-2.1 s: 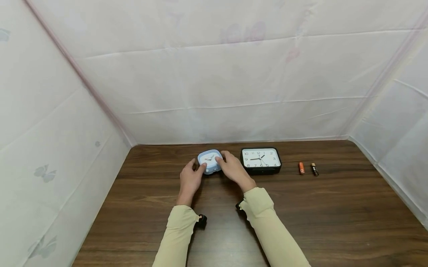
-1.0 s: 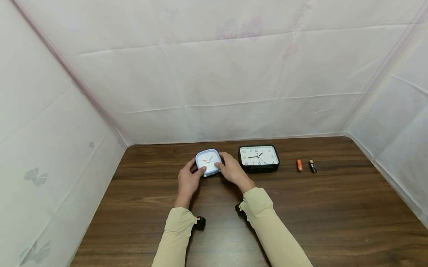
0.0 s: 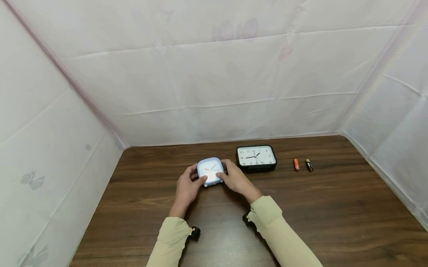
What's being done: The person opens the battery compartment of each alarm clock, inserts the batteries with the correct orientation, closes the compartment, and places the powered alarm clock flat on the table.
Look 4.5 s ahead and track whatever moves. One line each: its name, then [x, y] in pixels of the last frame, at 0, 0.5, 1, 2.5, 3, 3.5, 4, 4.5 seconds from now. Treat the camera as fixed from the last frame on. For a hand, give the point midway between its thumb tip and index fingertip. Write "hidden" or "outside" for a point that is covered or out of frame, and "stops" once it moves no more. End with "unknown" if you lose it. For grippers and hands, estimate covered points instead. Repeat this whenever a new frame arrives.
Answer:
light blue alarm clock: [211, 171] [214, 176] [220, 182] [228, 191] [228, 191] stops
left hand: [197, 170] [200, 175] [206, 182] [214, 189] [209, 187] [210, 185] [213, 182] [214, 182]
right hand: [213, 167] [217, 172] [224, 180] [232, 187] [233, 185] [232, 185] [234, 185] [229, 182]

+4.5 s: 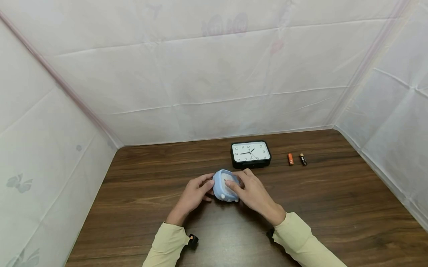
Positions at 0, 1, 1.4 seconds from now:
left hand: [209, 179] [214, 185] [214, 186]

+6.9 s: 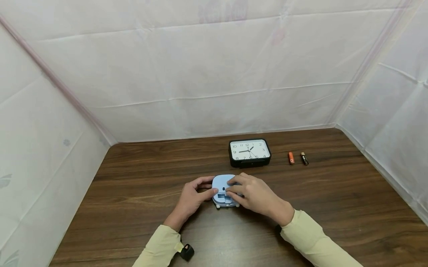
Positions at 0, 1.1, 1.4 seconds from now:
light blue battery cover: [225, 194] [224, 194] [233, 184]
right hand: [221, 194] [223, 196] [231, 187]

